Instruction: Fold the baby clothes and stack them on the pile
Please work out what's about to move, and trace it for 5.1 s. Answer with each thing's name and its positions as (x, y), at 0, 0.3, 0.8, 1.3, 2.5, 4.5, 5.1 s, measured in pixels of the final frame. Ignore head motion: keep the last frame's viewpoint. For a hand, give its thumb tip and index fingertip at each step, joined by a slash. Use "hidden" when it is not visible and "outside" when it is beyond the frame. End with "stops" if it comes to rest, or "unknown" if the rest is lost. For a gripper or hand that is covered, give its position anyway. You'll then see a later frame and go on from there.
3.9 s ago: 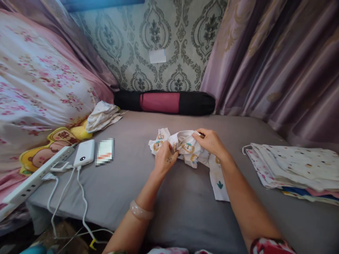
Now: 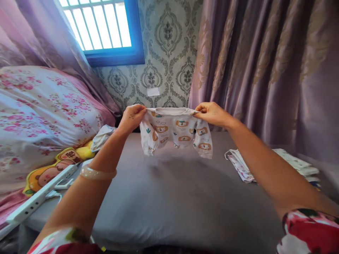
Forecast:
white lion-print baby shirt: (175, 128) (167, 138) (171, 163) (171, 165) (170, 157) (168, 155) (169, 155)
right hand: (190, 114)/(193, 115) (189, 113)/(188, 117) (184, 145)/(182, 145) (177, 144)/(178, 146) (185, 136)/(186, 143) (207, 145)/(207, 145) (193, 146)/(194, 144)

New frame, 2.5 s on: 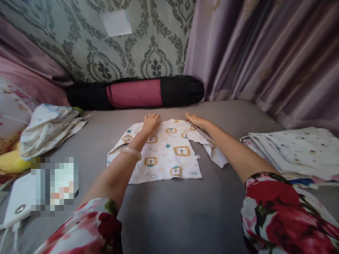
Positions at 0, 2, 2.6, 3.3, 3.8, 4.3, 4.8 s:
left hand: (161, 122)/(160, 120) (188, 131)/(188, 125) (188, 132)/(187, 126) (198, 158)/(193, 154) (200, 178)/(196, 178) (204, 175)/(200, 176) (174, 164)/(170, 156)
right hand: (184, 114)/(184, 123) (214, 125)/(213, 123) (196, 128)/(196, 123) (192, 136)/(190, 135) (192, 135)/(188, 136) (193, 133)/(190, 134) (172, 149)/(172, 139)

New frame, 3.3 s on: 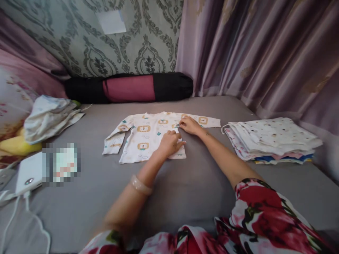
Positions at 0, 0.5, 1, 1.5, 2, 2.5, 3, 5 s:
white lion-print baby shirt: (154, 135) (154, 137) (153, 136) (153, 136) (153, 136) (153, 136) (155, 134) (161, 133)
left hand: (184, 142)/(181, 139) (184, 158)/(181, 158) (188, 155)/(185, 157) (163, 147)/(160, 141) (173, 151)/(160, 141) (144, 143)/(140, 139) (114, 145)/(106, 146) (88, 121)/(91, 117)
right hand: (181, 126)/(180, 125) (181, 124)/(177, 126) (181, 123)/(179, 124) (162, 136)/(163, 128) (165, 132)/(169, 124) (147, 132)/(148, 126) (132, 121)/(133, 121) (129, 121)/(131, 117)

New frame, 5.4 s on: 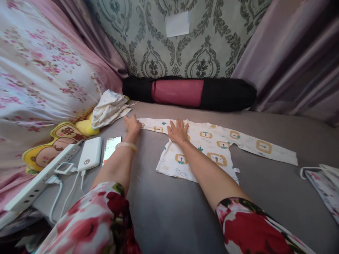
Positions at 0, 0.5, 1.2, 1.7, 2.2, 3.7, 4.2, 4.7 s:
white lion-print baby shirt: (198, 148) (197, 151) (197, 151) (197, 154) (199, 154) (199, 154) (191, 150) (191, 150)
left hand: (139, 121)/(137, 118) (162, 150)/(162, 153) (165, 155)/(164, 157) (160, 156)/(160, 153) (181, 162)/(179, 151) (218, 171)/(219, 165) (231, 150)/(228, 151) (223, 135)/(224, 136)
right hand: (169, 127)/(171, 122) (171, 127)/(169, 128) (169, 133)/(169, 134) (167, 142)/(164, 137) (188, 163)/(187, 151) (242, 176)/(241, 183) (284, 154)/(284, 152) (297, 130)/(294, 127)

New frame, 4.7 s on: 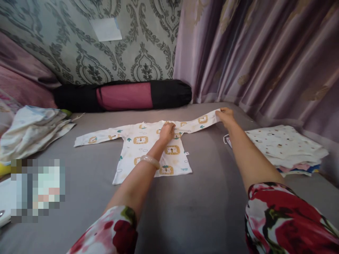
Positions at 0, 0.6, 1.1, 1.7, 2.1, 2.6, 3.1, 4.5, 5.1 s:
left hand: (174, 128)/(176, 128) (183, 134)/(178, 124) (183, 133)/(177, 122) (144, 129)/(144, 127) (138, 124)/(141, 123) (141, 132)/(143, 126) (139, 134)/(141, 125) (142, 134)/(141, 127) (145, 135)/(146, 131)
right hand: (217, 111)/(216, 110) (206, 92)/(205, 92) (187, 92)/(186, 94) (158, 112)/(157, 112) (145, 126)/(145, 127) (168, 113)/(164, 114) (157, 127)/(161, 121) (167, 126)/(173, 120) (154, 129)/(158, 123)

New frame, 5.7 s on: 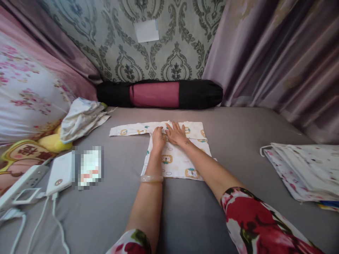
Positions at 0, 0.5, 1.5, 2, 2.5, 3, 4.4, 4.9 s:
white lion-print baby shirt: (177, 149) (178, 149) (177, 149) (178, 149) (178, 149) (178, 149) (173, 144) (170, 147)
left hand: (162, 136)/(165, 127) (159, 135)/(161, 127) (158, 130)/(158, 127) (168, 133)/(168, 129) (169, 135)/(169, 130) (170, 132)/(166, 130) (105, 148)/(102, 145) (115, 138)/(114, 137)
right hand: (166, 130)/(167, 124) (166, 130)/(167, 124) (160, 128)/(163, 122) (173, 129)/(175, 123) (183, 127)/(186, 121) (182, 127)/(186, 122) (117, 138)/(114, 138) (124, 118)/(123, 115)

